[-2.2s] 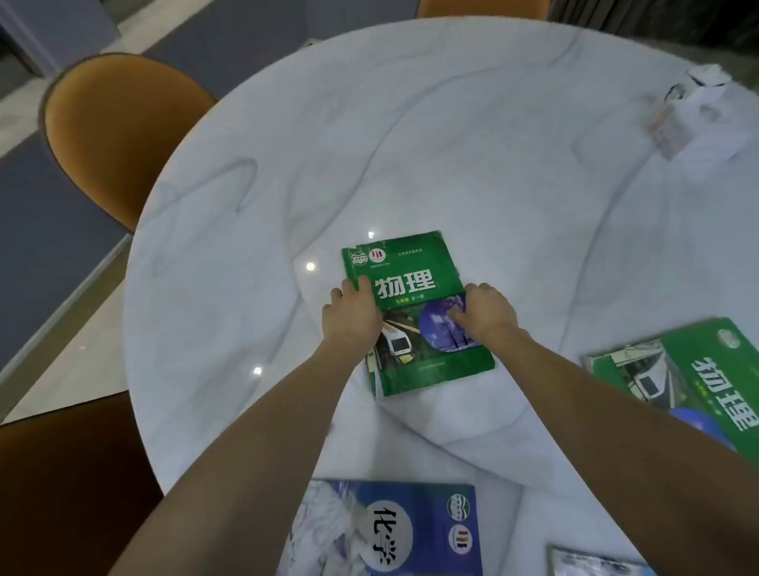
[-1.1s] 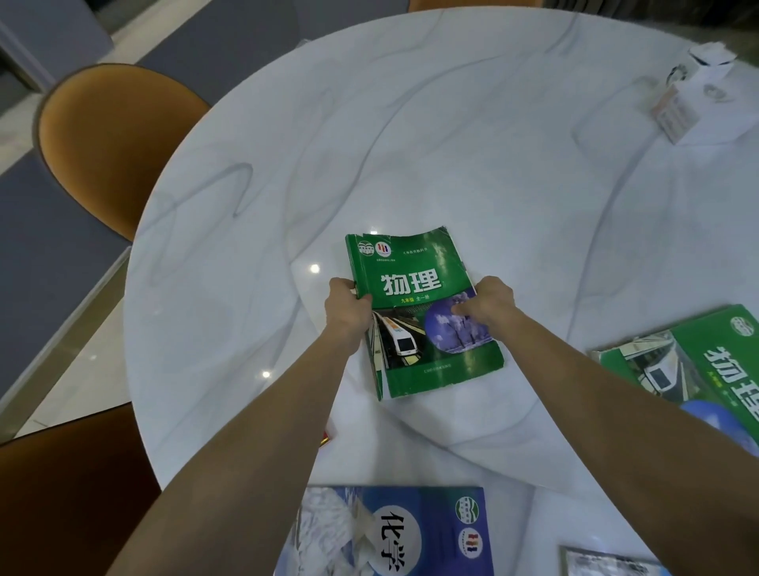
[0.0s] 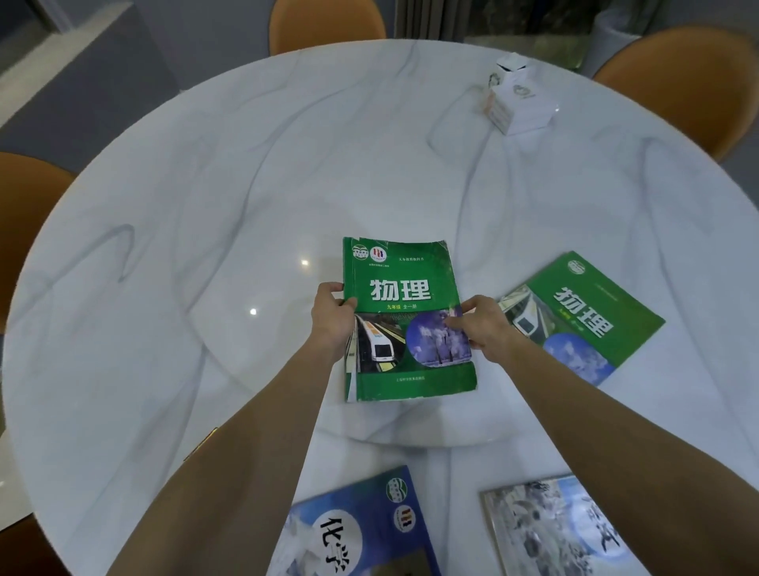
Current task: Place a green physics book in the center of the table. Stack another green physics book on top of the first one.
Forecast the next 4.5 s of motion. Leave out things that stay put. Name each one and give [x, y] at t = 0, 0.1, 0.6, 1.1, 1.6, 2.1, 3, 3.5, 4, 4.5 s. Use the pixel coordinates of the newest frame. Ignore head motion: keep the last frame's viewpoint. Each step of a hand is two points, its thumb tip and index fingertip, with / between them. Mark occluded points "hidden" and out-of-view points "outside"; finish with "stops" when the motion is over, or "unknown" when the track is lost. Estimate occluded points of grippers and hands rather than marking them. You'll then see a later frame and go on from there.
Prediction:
dark green physics book: [407, 317] [411, 323] [410, 344] [415, 343] [413, 343] [415, 331] stops
green physics book: [569, 323] [569, 323] [569, 323] [569, 323] [569, 323] [569, 323] [562, 333] [567, 337] [565, 328] [468, 312]
left hand: [348, 301]/[342, 288] [352, 306]/[346, 294] [354, 327]/[347, 317] [361, 328]/[358, 320] [358, 325]/[358, 322] [441, 303]/[437, 294] [531, 294]/[519, 284] [535, 295]/[533, 290] [515, 294]/[515, 290] [412, 293]/[409, 289]
right hand: [448, 323]/[458, 317] [451, 331]/[460, 326] [457, 352]/[459, 344] [462, 350]/[468, 341] [471, 347]/[477, 343] [550, 341]/[552, 349] [607, 356]/[624, 363] [613, 366]/[626, 370] [630, 345]/[637, 334] [526, 313]/[525, 296]

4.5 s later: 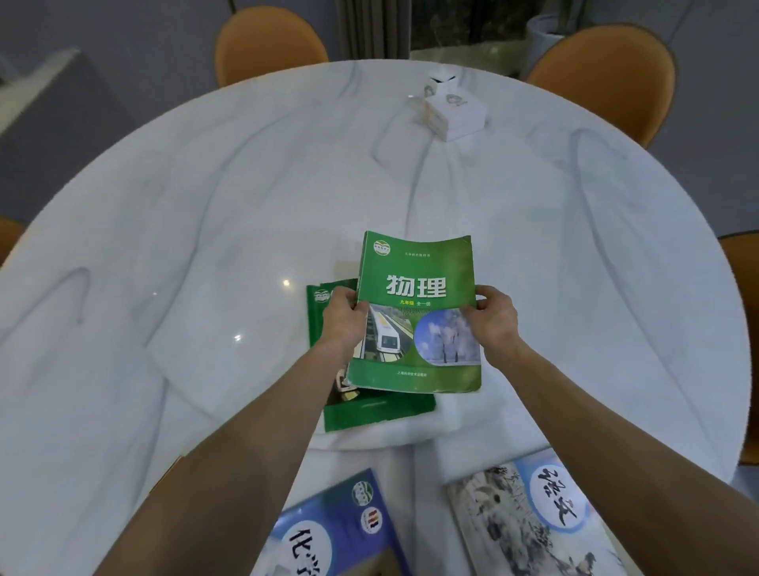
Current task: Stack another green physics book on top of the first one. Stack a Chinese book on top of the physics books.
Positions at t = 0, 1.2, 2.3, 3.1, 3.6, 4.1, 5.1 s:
green physics book: [415, 312] [367, 345] [366, 349] [358, 346] stops
Chinese language textbook: [536, 523] [536, 523] [536, 523] [536, 523] [555, 528] [556, 538] [498, 389]
left hand: [358, 302]/[356, 298] [312, 352]/[308, 358] [319, 341]/[317, 341] [482, 419]/[478, 403] [521, 479]/[521, 456] [519, 477]/[512, 477] [443, 366]/[434, 362]
right hand: [466, 307]/[466, 291] [418, 330]/[416, 334] [423, 335]/[429, 328] [574, 470]/[577, 466] outside outside [572, 386]/[568, 385]

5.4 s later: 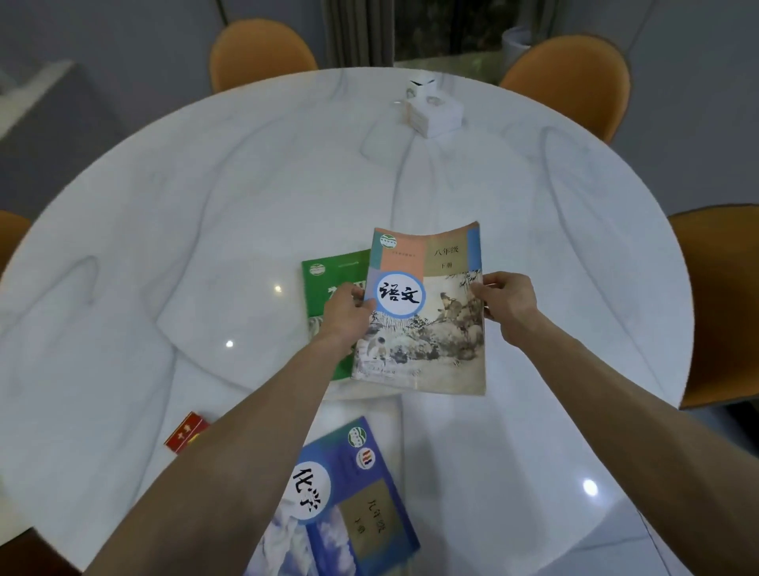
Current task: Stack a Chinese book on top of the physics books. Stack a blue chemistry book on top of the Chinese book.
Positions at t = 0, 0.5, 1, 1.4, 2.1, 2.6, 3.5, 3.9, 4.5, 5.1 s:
Chinese language textbook: [423, 309] [360, 299] [361, 309] [360, 310] [358, 309] [351, 313] stops
blue chemistry book: [333, 508] [333, 508] [333, 508] [333, 508] [333, 508] [333, 508] [313, 518] [321, 518] [320, 517] [340, 483]
left hand: [369, 298]/[362, 297] [311, 299]/[305, 300] [313, 314]/[310, 318] [308, 319]/[307, 325] [303, 316]/[295, 317] [297, 354]/[291, 347] [309, 447]/[306, 424] [305, 469]/[294, 437] [294, 465]/[305, 459] [291, 442]/[305, 426]
right hand: [470, 285]/[470, 286] [397, 270]/[395, 269] [402, 283]/[405, 291] [401, 284]/[404, 293] [401, 282]/[407, 280] [379, 320]/[384, 319] [382, 486]/[389, 490] [374, 575]/outside outside [379, 533]/[376, 540]

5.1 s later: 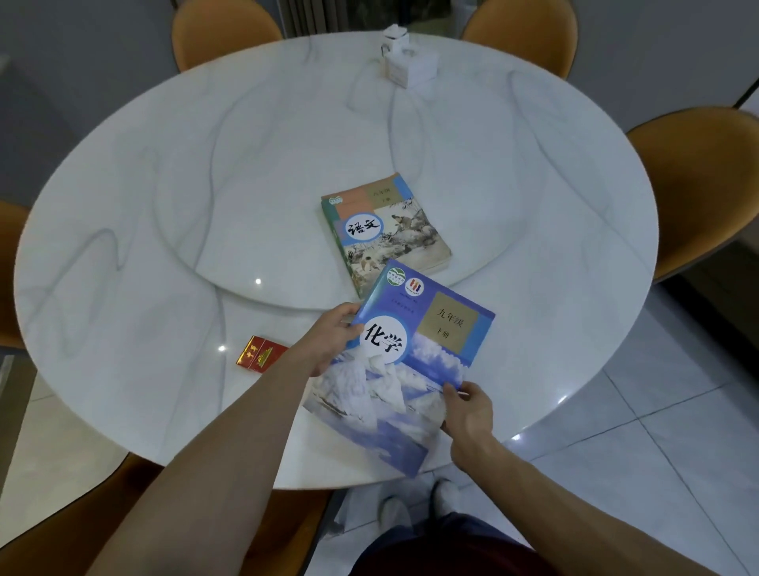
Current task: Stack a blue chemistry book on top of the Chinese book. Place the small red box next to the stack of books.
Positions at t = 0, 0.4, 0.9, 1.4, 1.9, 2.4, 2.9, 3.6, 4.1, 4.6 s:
blue chemistry book: [401, 366] [406, 318] [407, 249] [392, 215] [388, 223] [385, 227] stops
left hand: [361, 326]/[369, 315] [357, 293]/[360, 285] [356, 244]/[354, 239] [345, 218]/[341, 215] [343, 225]/[341, 223] [340, 232]/[334, 229] [342, 232]/[338, 236] [323, 245]/[313, 242] [271, 308]/[255, 302] [282, 359]/[239, 346]
right hand: [448, 383]/[445, 389] [463, 312]/[458, 308] [455, 229]/[447, 224] [430, 198]/[423, 195] [425, 207]/[419, 206] [424, 211]/[419, 217] [425, 215]/[422, 218] [375, 213]/[376, 209] [302, 271]/[301, 268] [271, 331]/[273, 326]

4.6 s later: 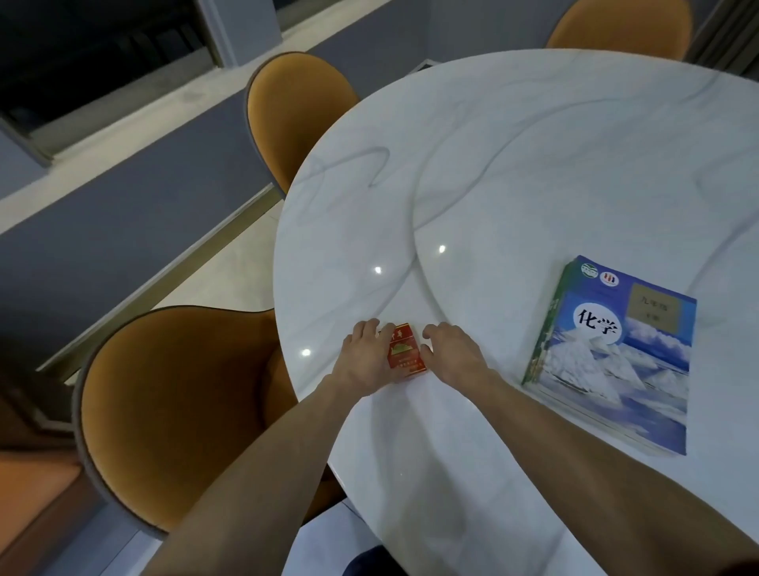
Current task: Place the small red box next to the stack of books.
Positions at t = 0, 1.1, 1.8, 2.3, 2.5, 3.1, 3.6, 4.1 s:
small red box: [404, 350] [478, 330] outside outside outside outside outside outside
left hand: [411, 369]/[391, 324] [487, 360]/[483, 306] outside outside outside outside outside outside
right hand: [424, 339]/[427, 333] [500, 340]/[502, 326] outside outside outside outside outside outside

